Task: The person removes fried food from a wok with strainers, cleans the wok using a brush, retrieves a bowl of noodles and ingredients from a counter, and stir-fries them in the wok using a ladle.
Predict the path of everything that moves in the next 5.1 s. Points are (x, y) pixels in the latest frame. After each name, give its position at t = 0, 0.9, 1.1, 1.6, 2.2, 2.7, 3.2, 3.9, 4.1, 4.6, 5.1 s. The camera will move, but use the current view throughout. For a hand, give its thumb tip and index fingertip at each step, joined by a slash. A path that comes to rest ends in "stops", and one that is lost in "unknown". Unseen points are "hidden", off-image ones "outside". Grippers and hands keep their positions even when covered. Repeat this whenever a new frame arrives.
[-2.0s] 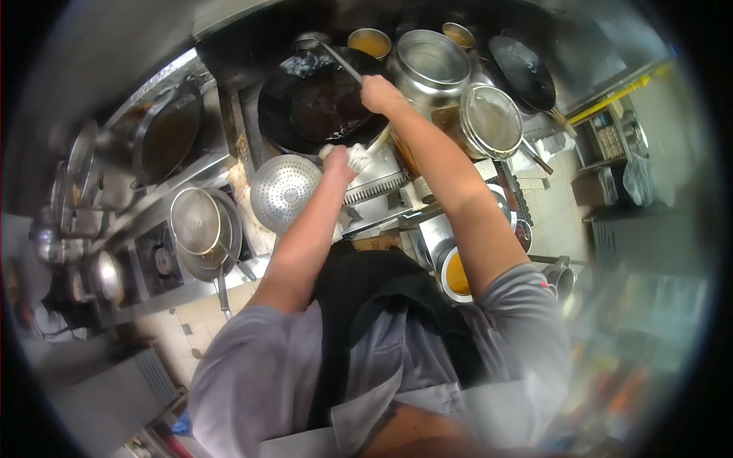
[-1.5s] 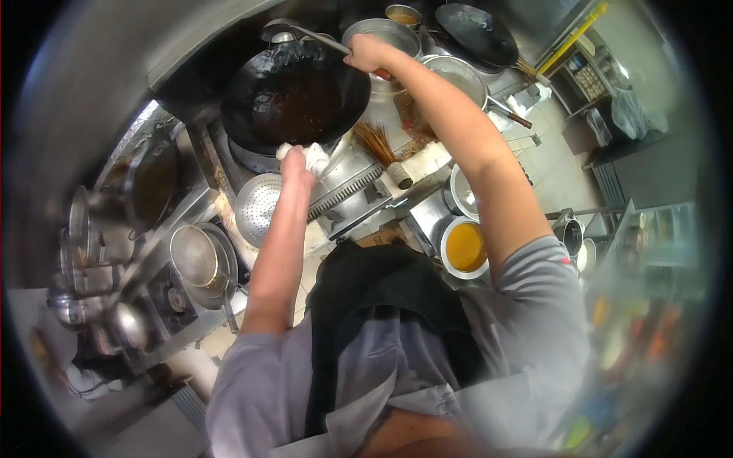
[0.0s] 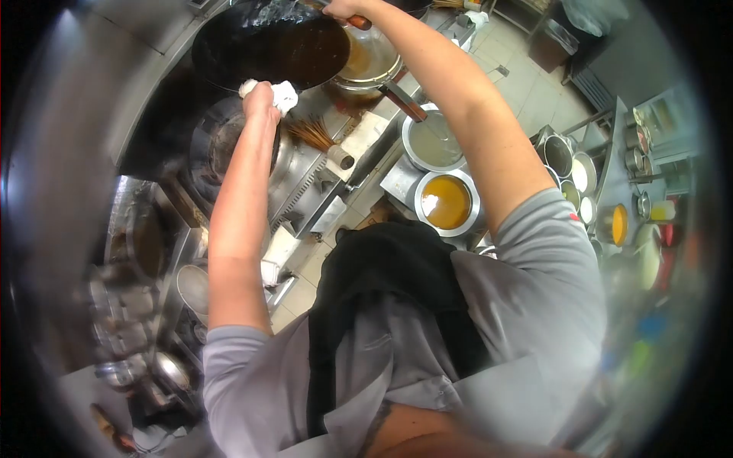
large black wok: (270, 44) (268, 41) (269, 38) (273, 30) (283, 25) (229, 61) (220, 139) (226, 143) stops
long steel ladle with wooden grip: (326, 7) (334, 13) (334, 12) (340, 13) (332, 7) (282, 13) (209, 88) (166, 135) (146, 171) (136, 180) (205, 105)
white cloth: (278, 96) (274, 87) (277, 84) (281, 78) (276, 57) (242, 131) (248, 184) (239, 206) (257, 239) (259, 260) (259, 278)
left hand: (268, 84)/(267, 80) (263, 78)/(265, 73) (264, 75)/(266, 70) (267, 67)/(264, 70) (279, 53)/(257, 59) (230, 121)/(233, 120) (236, 179)/(238, 176) (235, 197)/(244, 195) (246, 229)/(251, 226) (248, 249)/(252, 242) (251, 270)/(255, 266)
right hand: (328, 10)/(339, 11) (326, 5)/(337, 7) (327, 4)/(337, 6) (337, 11)/(343, 9) outside outside/(293, 1) (284, 75)/(289, 75) (277, 62)/(269, 74) (264, 86)/(258, 103) (271, 103)/(281, 112) (277, 64)/(279, 64)

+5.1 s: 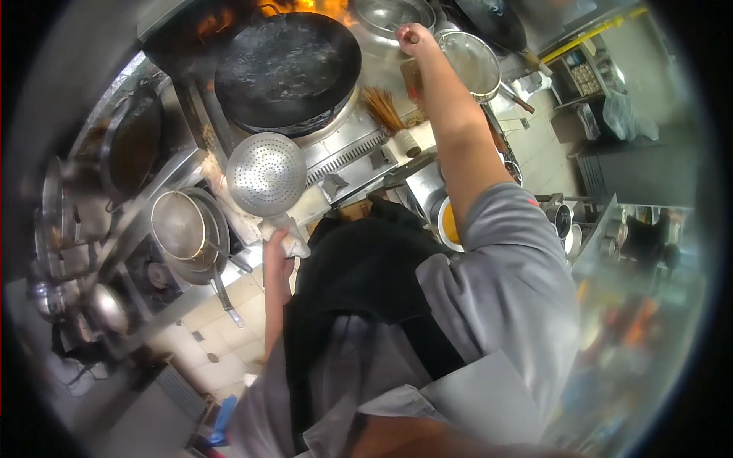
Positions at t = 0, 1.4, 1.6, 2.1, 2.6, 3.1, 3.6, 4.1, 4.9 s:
long steel ladle with wooden grip: (399, 29) (446, 31) (480, 44) (456, 94) (423, 109) (428, 118) stops
white cloth: (290, 239) (319, 233) (335, 223) (343, 221) (318, 215) (310, 205) (322, 167) (312, 121) (327, 156)
bamboo wok brush: (391, 119) (391, 119) (391, 119) (391, 119) (391, 119) (397, 97) (387, 63) (255, 55) (312, 57)
left hand: (284, 228)/(286, 223) (316, 225)/(316, 223) (331, 214)/(331, 213) (339, 216)/(338, 212) (316, 210)/(317, 203) (309, 196)/(312, 190) (306, 153)/(313, 151) (318, 112)/(323, 115) (314, 139)/(320, 140)
right hand: (401, 27)/(405, 28) (434, 15)/(436, 18) (458, 25)/(460, 30) (463, 128)/(465, 124) (423, 139)/(432, 130) (403, 118)/(408, 115) (416, 91)/(415, 67) (264, 68)/(264, 66) (326, 54)/(326, 48)

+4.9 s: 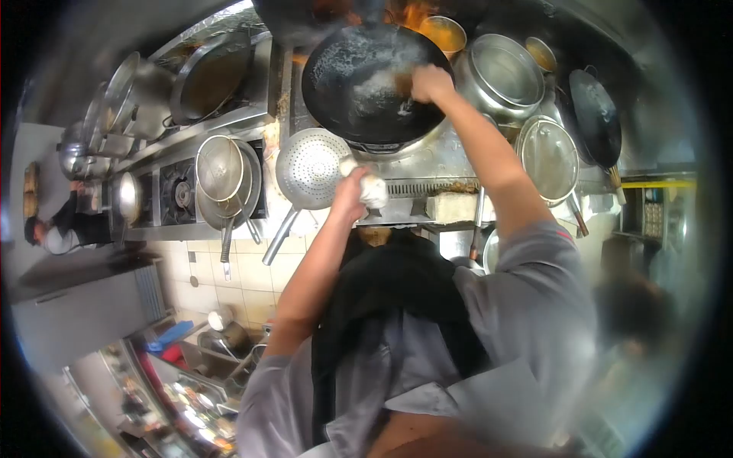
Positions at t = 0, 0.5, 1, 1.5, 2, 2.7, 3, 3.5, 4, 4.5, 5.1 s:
large black wok: (377, 84) (377, 84) (380, 89) (370, 95) (392, 105) (370, 93) (377, 82) (376, 82) (380, 82) (382, 82) (386, 79)
white cloth: (369, 188) (357, 194) (370, 159) (332, 164) (361, 174) (358, 168) (375, 153) (380, 160) stops
bamboo wok brush: (407, 82) (424, 100) (460, 91) (436, 93) (445, 88) (406, 56) (392, 45) (436, 16) (430, 31) (380, 118) (358, 124)
left hand: (365, 168)/(371, 171) (347, 176)/(356, 177) (366, 142)/(369, 142) (329, 147)/(328, 154) (371, 182)/(350, 173) (355, 154)/(359, 159) (367, 135)/(372, 139) (375, 145)/(379, 147) (378, 144)/(382, 147) (376, 144)/(382, 145) (372, 144)/(376, 146)
right hand: (418, 88)/(421, 81) (440, 111)/(436, 101) (476, 120)/(482, 98) (455, 113)/(456, 95) (447, 114)/(458, 104) (460, 17)/(467, 15) (398, 69)/(402, 68) (432, 32)/(444, 27) (438, 56)/(444, 47) (405, 127)/(400, 114) (385, 139)/(380, 122)

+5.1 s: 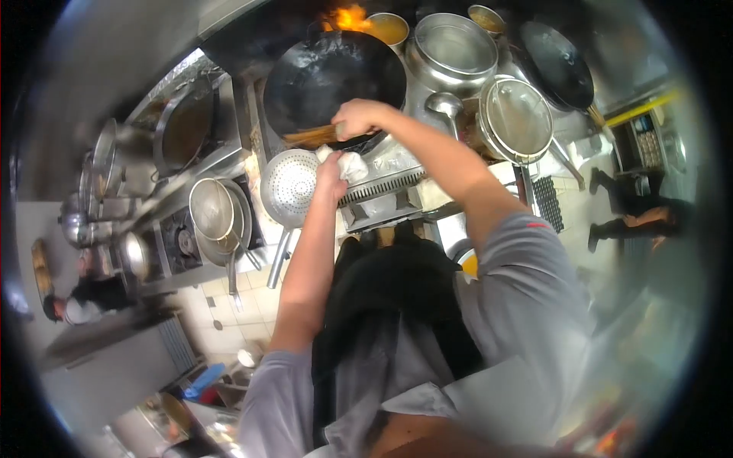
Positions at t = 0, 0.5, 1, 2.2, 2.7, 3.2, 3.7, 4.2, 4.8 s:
white cloth: (349, 166) (325, 242) (333, 247) (438, 424) stops
bamboo wok brush: (318, 135) (436, 78) (434, 168) hidden hidden hidden hidden hidden hidden
white plate: hidden hidden hidden outside (433, 454) stops
bowl of noodles with brown sauce: hidden hidden hidden outside outside outside outside outside (391, 453)
left hand: (338, 150)/(343, 151) (322, 236)/(329, 233) (333, 240)/(340, 226) (437, 429)/(445, 421) (439, 429)/(445, 421) (441, 420)/(443, 414) (436, 430)/(443, 421) (437, 424)/(441, 418) (435, 424)/(440, 418)
right hand: (344, 141)/(338, 127) (434, 110)/(455, 92) (431, 186)/(450, 173) (414, 457)/(413, 449) outside/(409, 453) outside outside (390, 455)/(390, 453) outside

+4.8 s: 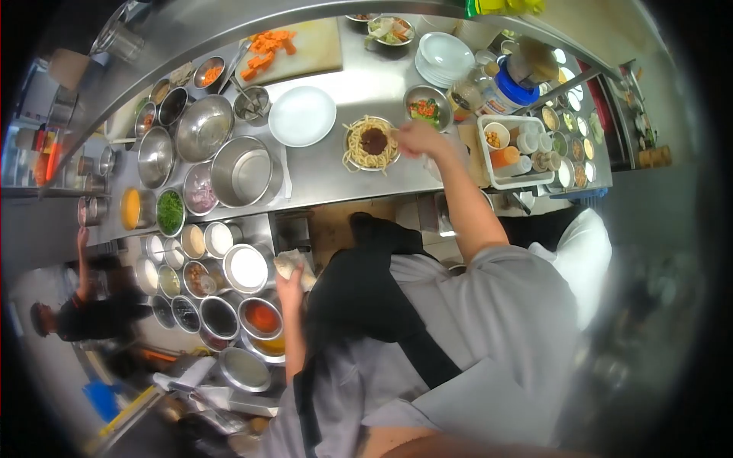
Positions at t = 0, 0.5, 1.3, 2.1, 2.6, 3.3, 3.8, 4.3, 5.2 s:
long steel ladle with wooden grip: (288, 428) (288, 428) (288, 428) (288, 428) (288, 428) (288, 428) (288, 428) (286, 426) outside
white cloth: (295, 268) (292, 271) (302, 286) (300, 301) (289, 297) (286, 384) (362, 409) (388, 418) (378, 430)
bowl of noodles with brown sauce: (371, 143) (371, 143) (371, 143) (370, 143) (339, 192) (271, 356) (330, 410) (362, 422) (351, 433)
steel bowl of chopped cabbage and vegetables: (391, 30) (388, 31) (363, 78) (356, 89) (356, 89) hidden hidden hidden hidden
left hand: (299, 266)/(293, 261) (298, 270)/(290, 265) (306, 285)/(300, 281) (298, 299)/(293, 289) (290, 293)/(285, 282) (280, 379)/(276, 375) (351, 415)/(351, 415) (380, 423)/(381, 422) (370, 436)/(374, 433)
right hand: (389, 133)/(402, 147) (393, 35)/(393, 33) (377, 81)/(377, 78) (390, 150)/(389, 151) (361, 179)/(363, 179) (261, 342)/(261, 342) (284, 418)/(287, 409) (284, 397)/(276, 395) (304, 454)/(306, 443)

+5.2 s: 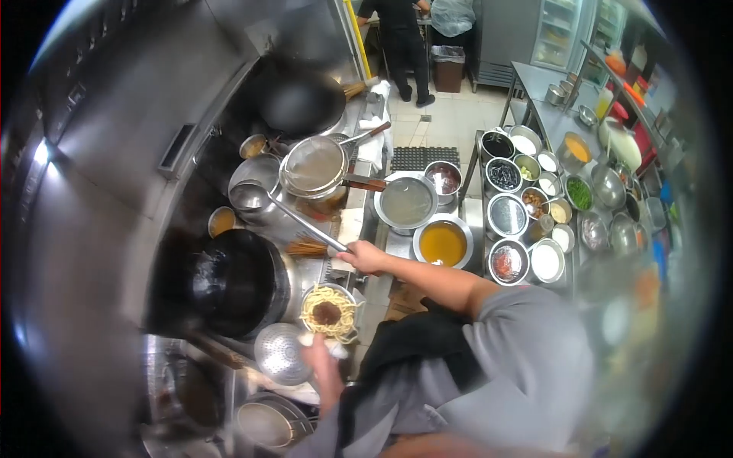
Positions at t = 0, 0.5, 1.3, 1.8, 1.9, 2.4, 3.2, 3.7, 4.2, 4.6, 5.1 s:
long steel ladle with wooden grip: (300, 221) (408, 249) (472, 269) (472, 270) (473, 269) (475, 272) (473, 280) stops
white cloth: (326, 346) (360, 352) (399, 367) (403, 366) (404, 366) (401, 367) (400, 370) (401, 370) (397, 369) stops
bowl of noodles with brown sauce: (329, 313) (358, 311) (398, 333) (402, 327) (402, 327) (399, 328) (400, 332) (399, 332) (395, 333) (396, 332) (390, 334)
left hand: (322, 336)/(317, 337) (355, 336)/(353, 335) (401, 359)/(393, 354) (405, 356)/(396, 351) (404, 357)/(397, 352) (401, 357)/(396, 353) (400, 359)/(396, 355) (400, 359)/(394, 355) (396, 360)/(390, 356) (395, 357)/(391, 355) (392, 359)/(385, 356)
right hand: (338, 255)/(351, 261) (435, 283)/(436, 287) (475, 296)/(478, 300) (473, 295)/(475, 301) (473, 295)/(475, 301) (474, 295)/(475, 304) (472, 295)/(472, 307) (476, 294)/(476, 304) (480, 292)/(477, 302) (475, 292)/(474, 302) (473, 295)/(472, 305)

